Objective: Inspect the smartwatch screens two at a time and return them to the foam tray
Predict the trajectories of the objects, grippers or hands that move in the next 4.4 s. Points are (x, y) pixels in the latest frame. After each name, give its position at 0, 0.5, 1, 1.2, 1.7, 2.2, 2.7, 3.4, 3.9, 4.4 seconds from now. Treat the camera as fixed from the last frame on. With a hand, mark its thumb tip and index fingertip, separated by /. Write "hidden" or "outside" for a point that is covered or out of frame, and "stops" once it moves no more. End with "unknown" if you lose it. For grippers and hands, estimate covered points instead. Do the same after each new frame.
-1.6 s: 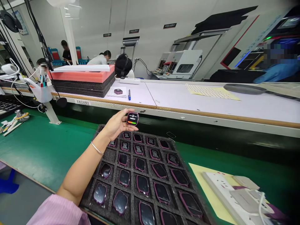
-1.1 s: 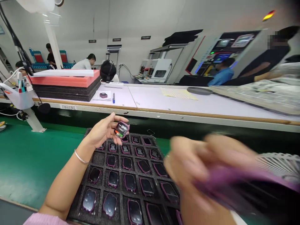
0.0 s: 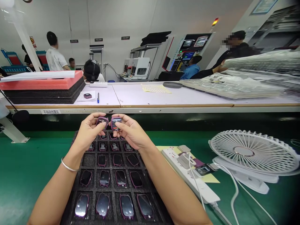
purple smartwatch: (102, 122) (82, 143) (74, 152) (84, 148) (104, 143) (105, 148) (104, 150) (103, 149) (104, 152) (104, 152)
purple smartwatch: (116, 124) (91, 147) (88, 153) (95, 149) (114, 145) (114, 149) (114, 151) stops
left hand: (107, 123)/(105, 115) (84, 150)/(85, 136) (76, 159)/(77, 146) (87, 155)/(86, 139) (106, 145)/(104, 136) (107, 150)/(105, 140) (105, 147)/(104, 144) (106, 152)/(104, 143) (105, 152)/(105, 145) (106, 150)/(105, 147)
right hand: (115, 123)/(113, 117) (90, 155)/(86, 142) (87, 160)/(83, 148) (94, 159)/(91, 143) (113, 149)/(110, 138) (113, 152)/(110, 142) (113, 148)/(111, 145) (113, 155)/(110, 145) (112, 150)/(110, 146) (111, 152)/(109, 147)

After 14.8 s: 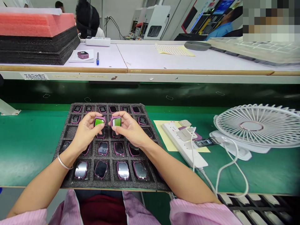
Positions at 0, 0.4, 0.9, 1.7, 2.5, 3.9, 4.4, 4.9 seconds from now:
purple smartwatch: (99, 122) (100, 125) (98, 122) (98, 120) (97, 120) hidden (72, 132) (72, 132)
purple smartwatch: (117, 122) (119, 126) (117, 123) (116, 122) (116, 124) (82, 136) (82, 136) hidden
purple smartwatch: (101, 134) (101, 134) (101, 134) (101, 134) (101, 134) (101, 134) (104, 132) (100, 123)
purple smartwatch: hidden hidden hidden hidden (115, 134) (115, 134) (112, 133) (111, 125)
left hand: (106, 124)/(101, 116) (104, 118)/(100, 120) (92, 111)/(99, 114) (93, 115)/(98, 112) (94, 115)/(96, 113) (86, 132)/(86, 127) (103, 135)/(103, 130) (106, 126)/(105, 119)
right hand: (112, 128)/(113, 117) (116, 118)/(114, 121) (112, 127)/(113, 117) (113, 129)/(113, 117) (114, 120)/(113, 118) (107, 125)/(110, 125) (109, 134)/(114, 132) (112, 124)/(108, 118)

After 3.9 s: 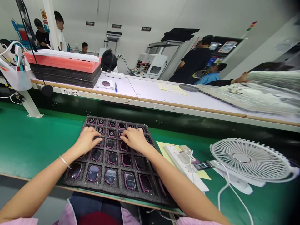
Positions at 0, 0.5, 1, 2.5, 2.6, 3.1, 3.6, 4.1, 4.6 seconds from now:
purple smartwatch: (111, 144) (115, 143) (115, 134) (113, 136) stops
purple smartwatch: (124, 146) (122, 145) (124, 137) (125, 138) stops
left hand: (101, 140)/(100, 136) (114, 146)/(114, 141) (121, 136)/(119, 131) (117, 139)/(118, 130) stops
right hand: (119, 137)/(121, 138) (120, 146)/(124, 144) (126, 136)/(121, 131) (130, 141)/(122, 131) stops

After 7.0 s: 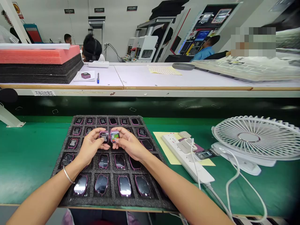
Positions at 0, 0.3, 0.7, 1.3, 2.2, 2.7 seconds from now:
purple smartwatch: (104, 137) (104, 136) (106, 139) (106, 139) (105, 137) outside
left hand: (107, 138)/(105, 131) (106, 140)/(105, 130) (105, 135)/(106, 132) (106, 139)/(107, 132) (106, 139)/(106, 130) outside/(168, 213)
right hand: (114, 141)/(111, 131) (114, 141)/(112, 130) (115, 133)/(113, 132) (114, 137)/(113, 131) (114, 140)/(112, 131) (118, 148)/(111, 128)

